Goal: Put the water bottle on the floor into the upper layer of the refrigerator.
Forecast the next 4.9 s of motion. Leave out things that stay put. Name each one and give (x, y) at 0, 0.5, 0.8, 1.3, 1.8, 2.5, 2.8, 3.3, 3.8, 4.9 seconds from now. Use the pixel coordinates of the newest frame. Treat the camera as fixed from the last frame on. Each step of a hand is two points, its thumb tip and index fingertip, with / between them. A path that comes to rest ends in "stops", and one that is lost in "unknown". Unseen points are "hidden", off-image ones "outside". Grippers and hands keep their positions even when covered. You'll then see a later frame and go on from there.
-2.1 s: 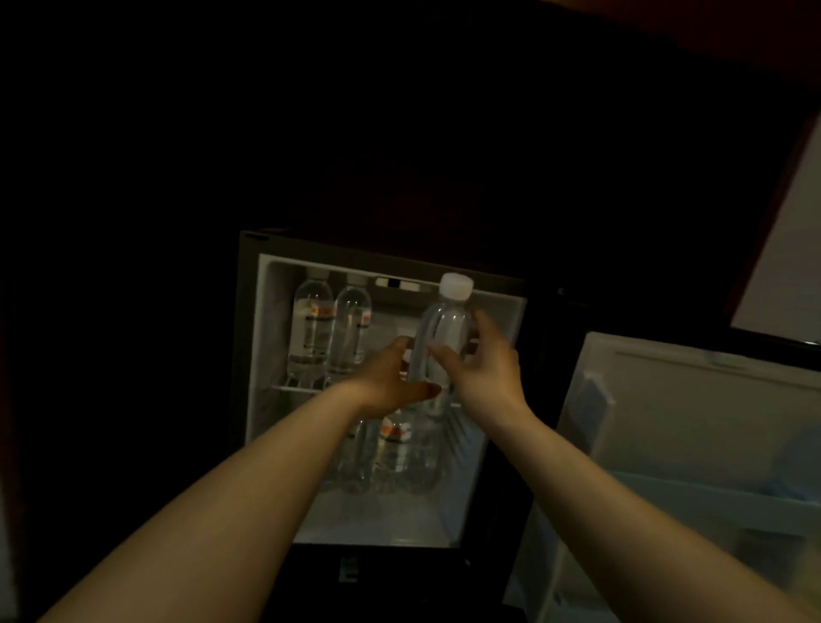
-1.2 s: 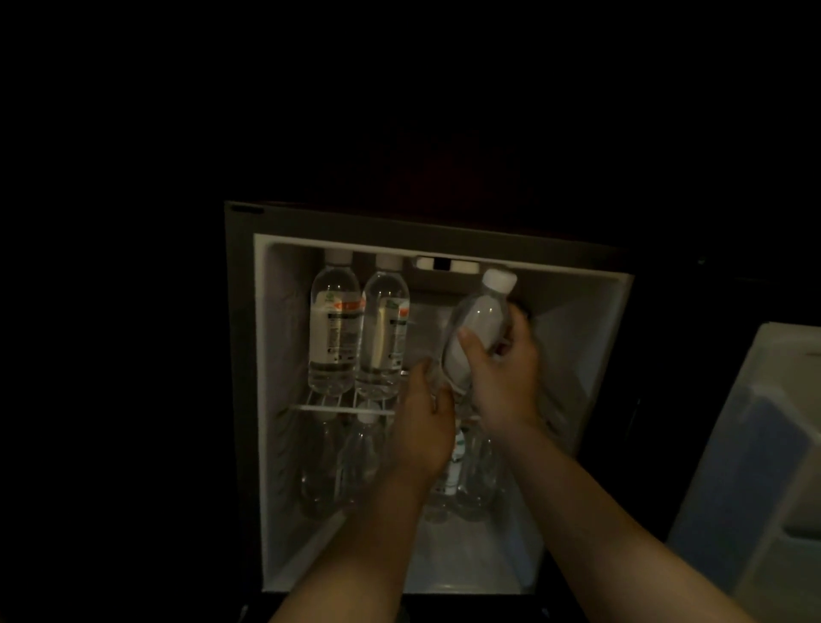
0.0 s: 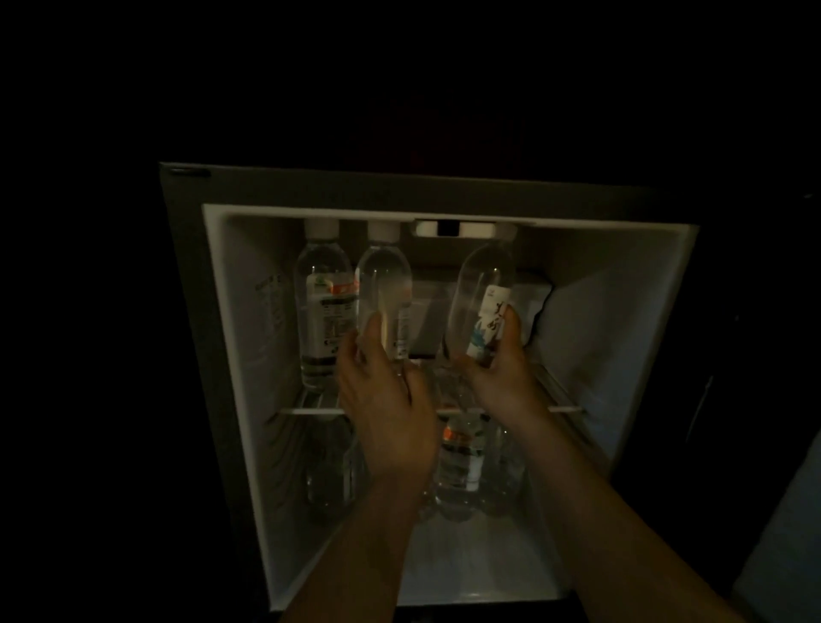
clear water bottle with white cap: (481, 308) (441, 309) (432, 307) (434, 309) stops
left hand: (405, 363)/(374, 309) (400, 373)/(364, 313) (400, 369)/(364, 311) (400, 367)/(365, 307) (406, 365)/(377, 309) (517, 422)/(505, 450) (812, 561)/(662, 556) unknown
right hand: (447, 348)/(494, 295) (431, 355)/(443, 301) (428, 353)/(441, 295) (424, 352)/(443, 295) (421, 359)/(444, 302) (570, 443)/(567, 436) outside/(773, 522) unknown

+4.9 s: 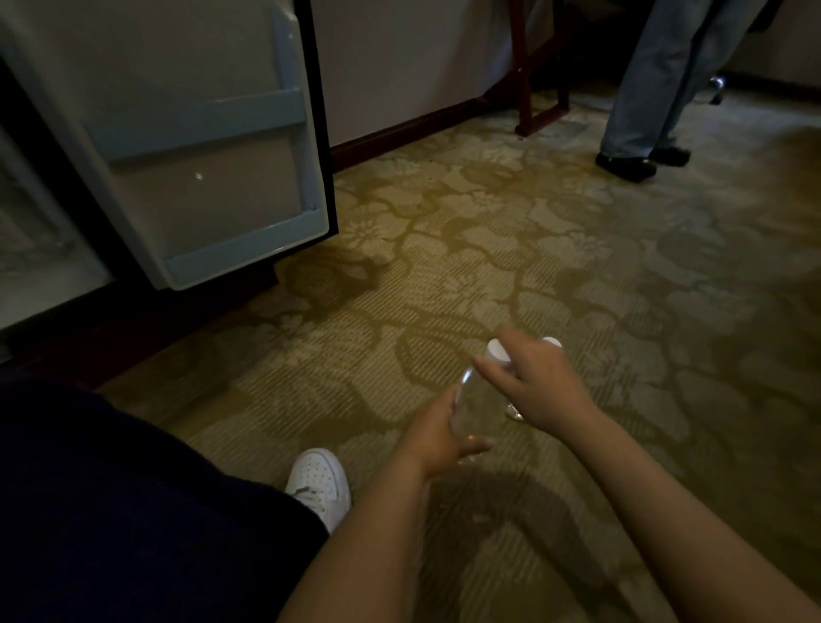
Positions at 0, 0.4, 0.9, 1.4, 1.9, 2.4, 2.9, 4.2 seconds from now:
clear water bottle with white cap: (480, 401) (451, 298) (198, 77) outside outside outside outside outside
left hand: (495, 445)/(476, 386) (461, 348)/(457, 306) (240, 155)/(222, 128) outside outside outside outside outside
right hand: (472, 355)/(499, 364) (452, 222)/(475, 245) outside outside outside outside outside outside

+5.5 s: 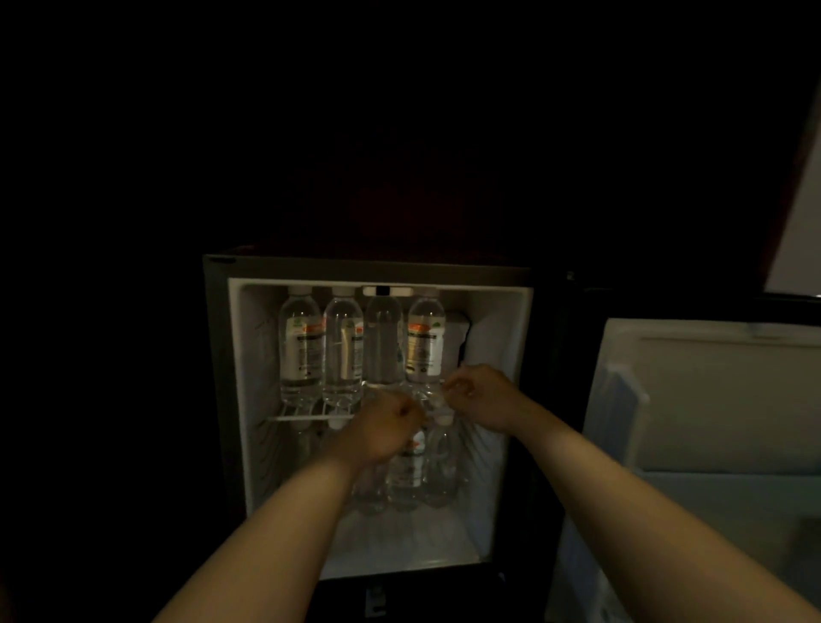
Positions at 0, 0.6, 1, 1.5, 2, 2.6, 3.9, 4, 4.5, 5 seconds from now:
clear water bottle with white cap: hidden hidden hidden hidden hidden hidden outside (700, 572) (432, 367) (442, 342)
left hand: (420, 405)/(422, 430) (675, 457)/(630, 469) outside unknown
right hand: (442, 394)/(437, 390) (690, 447)/(662, 428) outside unknown

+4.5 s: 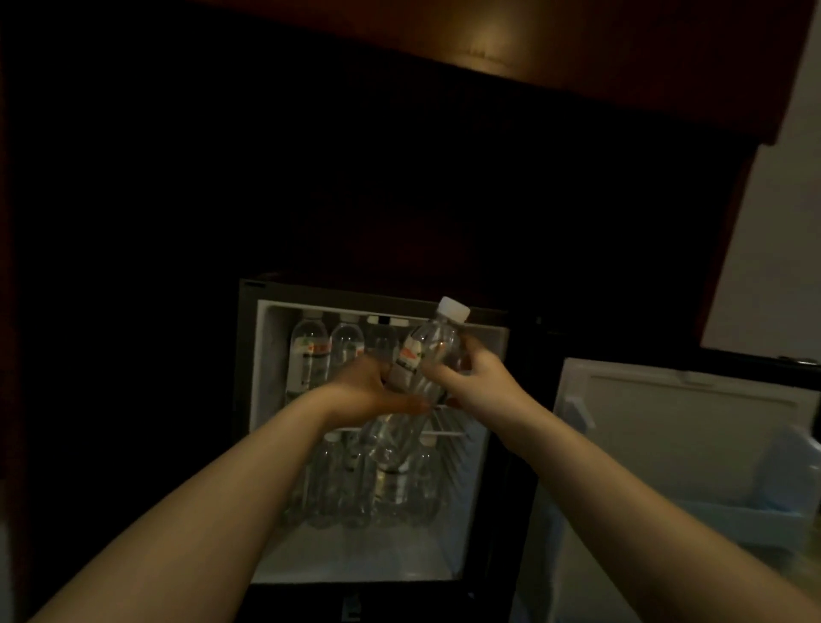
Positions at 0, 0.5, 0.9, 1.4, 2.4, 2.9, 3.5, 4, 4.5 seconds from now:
clear water bottle with white cap: (419, 379) (429, 364) (445, 369) (448, 369) (449, 371) (447, 371) (444, 371) (452, 366) (452, 366)
left hand: (429, 404)/(422, 397) (439, 393)/(432, 374) (421, 385)/(437, 381) (426, 387)/(435, 377) (419, 391)/(422, 378) unknown
right hand: (415, 354)/(429, 331) (422, 361)/(429, 333) (435, 377)/(443, 344) (440, 369)/(454, 348) (436, 406)/(458, 381) unknown

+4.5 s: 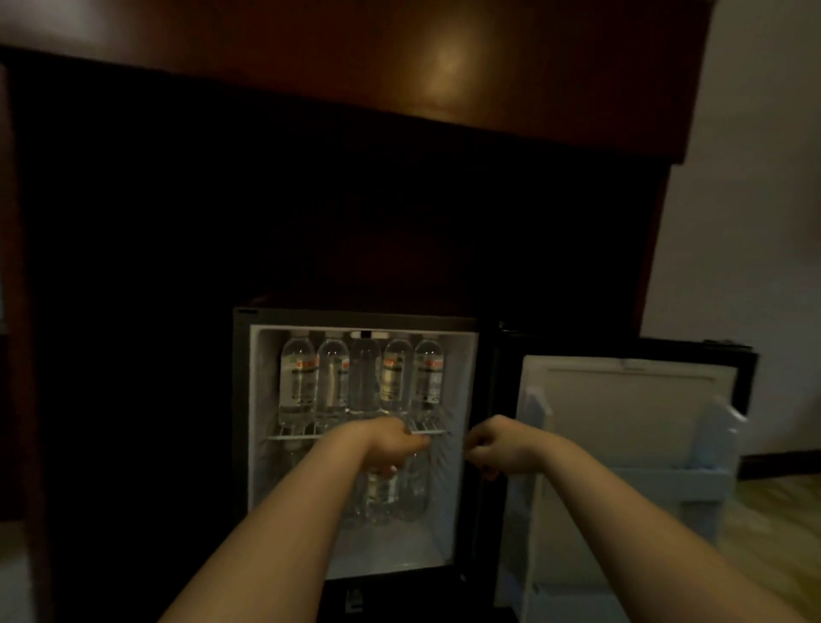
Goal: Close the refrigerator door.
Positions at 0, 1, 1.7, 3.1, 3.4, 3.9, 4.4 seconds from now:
black mini fridge door with white lining: (622, 486) (622, 486) (594, 510) (479, 616) (397, 522) (410, 470) (412, 457)
left hand: (428, 437)/(410, 452) (621, 324)/(591, 313) (649, 344)/(620, 372) (479, 349)/(477, 331) (330, 351)/(324, 336) (259, 353)/(225, 313) (268, 342)/(230, 294)
right hand: (465, 453)/(462, 458) (667, 310)/(661, 316) (650, 342)/(654, 357) (518, 394)/(517, 428) (357, 366)/(371, 372) (312, 338)/(325, 376) (311, 332)/(324, 360)

